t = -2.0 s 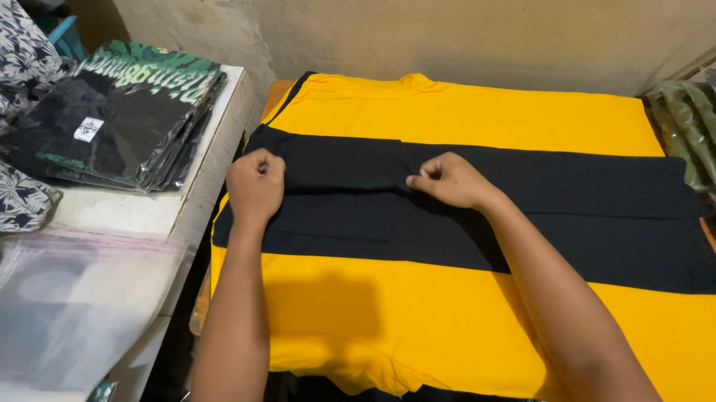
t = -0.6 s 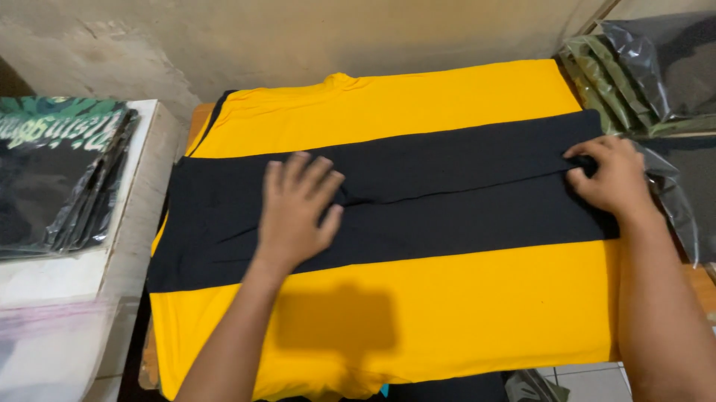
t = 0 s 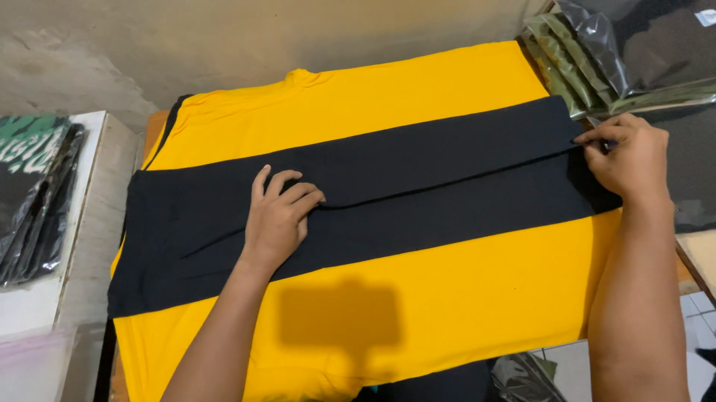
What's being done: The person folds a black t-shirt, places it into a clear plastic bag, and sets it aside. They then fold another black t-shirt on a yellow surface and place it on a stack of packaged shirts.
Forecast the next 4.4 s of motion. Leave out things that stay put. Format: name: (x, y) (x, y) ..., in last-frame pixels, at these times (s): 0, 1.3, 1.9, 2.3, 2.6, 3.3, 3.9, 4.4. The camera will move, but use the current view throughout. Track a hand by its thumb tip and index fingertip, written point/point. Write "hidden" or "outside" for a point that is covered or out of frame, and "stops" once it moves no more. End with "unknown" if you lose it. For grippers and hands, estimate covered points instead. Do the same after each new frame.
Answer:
black t-shirt: (364, 203) (377, 203) (361, 203) (359, 204) (360, 201) (353, 202) (363, 203) (322, 206)
left hand: (300, 203)/(321, 200) (172, 233)/(188, 229) (195, 185)/(183, 173) (225, 199)/(216, 163) (343, 227)/(348, 211) (310, 223)/(328, 211) (311, 220)/(326, 211) (379, 216)/(374, 184)
right hand: (591, 142)/(581, 141) (604, 156)/(588, 159) (486, 139)/(498, 109) (493, 131)/(527, 106) (490, 133)/(524, 109) (549, 111)/(558, 110) (564, 128)/(585, 122) (482, 143)/(485, 121)

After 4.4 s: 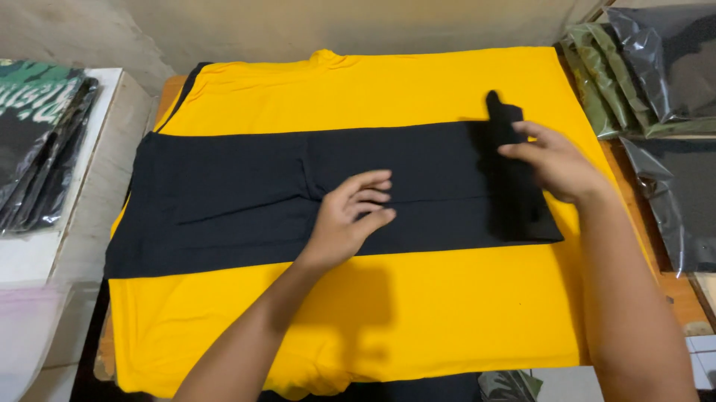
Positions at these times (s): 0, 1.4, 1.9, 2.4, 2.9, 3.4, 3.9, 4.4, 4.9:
black t-shirt: (330, 192) (291, 196) (300, 194) (301, 197) (307, 192) (375, 182) (439, 179) (373, 193) (347, 202)
left hand: (389, 211)/(388, 177) (355, 170)/(347, 129) (397, 189)/(369, 149) (398, 189)/(372, 148) (287, 140)/(264, 129) (219, 137)/(211, 135) (232, 149)/(213, 130) (362, 160)/(375, 145) (320, 152)/(329, 154)
right hand: (505, 149)/(511, 126) (376, 184)/(379, 142) (407, 159)/(418, 122) (433, 172)/(462, 128) (464, 148)/(466, 147) (512, 135)/(509, 131) (592, 130)/(590, 120) (430, 149)/(432, 120) (338, 185)/(332, 141)

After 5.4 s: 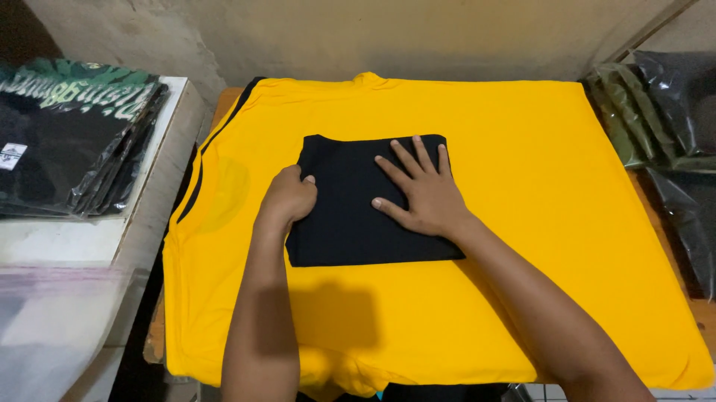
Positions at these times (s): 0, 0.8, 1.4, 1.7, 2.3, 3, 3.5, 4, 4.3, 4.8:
black t-shirt: (371, 202) (379, 206) (374, 203) (378, 200) (391, 159) (373, 195) (375, 195) (364, 196) stops
left hand: (308, 177)/(297, 171) (349, 161)/(335, 147) (327, 143)/(323, 131) (324, 153)/(323, 141) (301, 121)/(300, 108) (292, 142)/(298, 132) (320, 170)/(302, 140) (311, 165)/(287, 156) (320, 235)/(303, 234) (306, 243)/(285, 225)
right hand: (372, 203)/(376, 160) (383, 203)/(399, 153) (400, 227)/(405, 177) (438, 205)/(455, 186) (454, 180)/(456, 165) (424, 251)/(424, 237) (441, 210)/(451, 206) (436, 250)/(456, 267) (439, 254)/(456, 270) (442, 260)/(456, 275)

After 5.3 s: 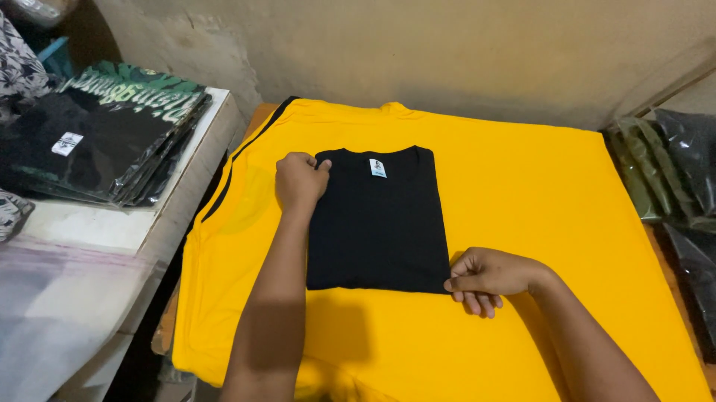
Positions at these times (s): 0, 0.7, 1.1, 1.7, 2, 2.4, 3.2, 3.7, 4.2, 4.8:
black t-shirt: (376, 222) (379, 218) (378, 219) (379, 217) (378, 217) (378, 216) (373, 224) (370, 223) (352, 219) (352, 213)
left hand: (326, 162)/(314, 164) (318, 160)/(322, 169) (318, 159)/(319, 166) (323, 157)/(309, 150) (332, 167)/(318, 168) (348, 222)/(328, 203) (327, 274)/(301, 280) (338, 275)/(308, 248) (265, 199)/(239, 184) (288, 234)/(268, 231)
right hand: (445, 286)/(457, 302) (436, 288)/(463, 301) (314, 286)/(305, 270) (310, 301)/(298, 288) (344, 263)/(343, 233) (356, 246)/(346, 231) (366, 164)/(370, 147) (364, 166)/(372, 153) (399, 182)/(408, 188) (399, 184)/(408, 195)

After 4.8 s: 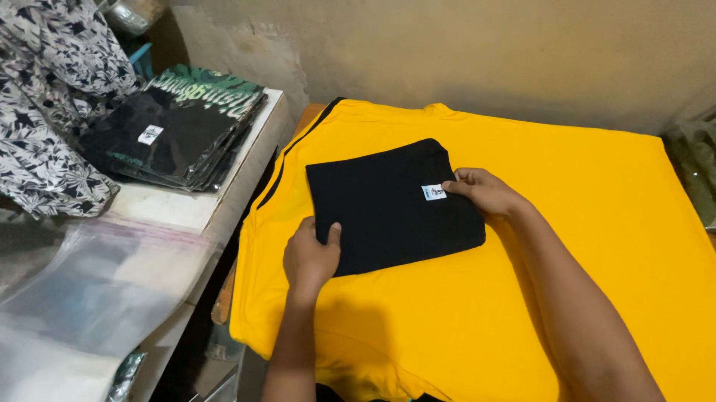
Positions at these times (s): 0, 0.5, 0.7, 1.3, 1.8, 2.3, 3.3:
black t-shirt: (395, 209) (510, 213) (589, 229) (626, 258) stops
clear plastic bag: hidden hidden hidden hidden (34, 381) (21, 401) (384, 275)
left hand: (335, 225)/(316, 222) (440, 186)/(445, 160) (517, 179)/(531, 157) (490, 185)/(483, 170) (341, 292)/(322, 255) (179, 312)/(175, 309) (441, 318)/(449, 309)
right hand: (442, 184)/(450, 195) (566, 228)/(558, 219) (629, 273)/(632, 265) (622, 347)/(613, 345) (620, 340)/(616, 346) (616, 343)/(610, 345) (598, 349)/(597, 343)

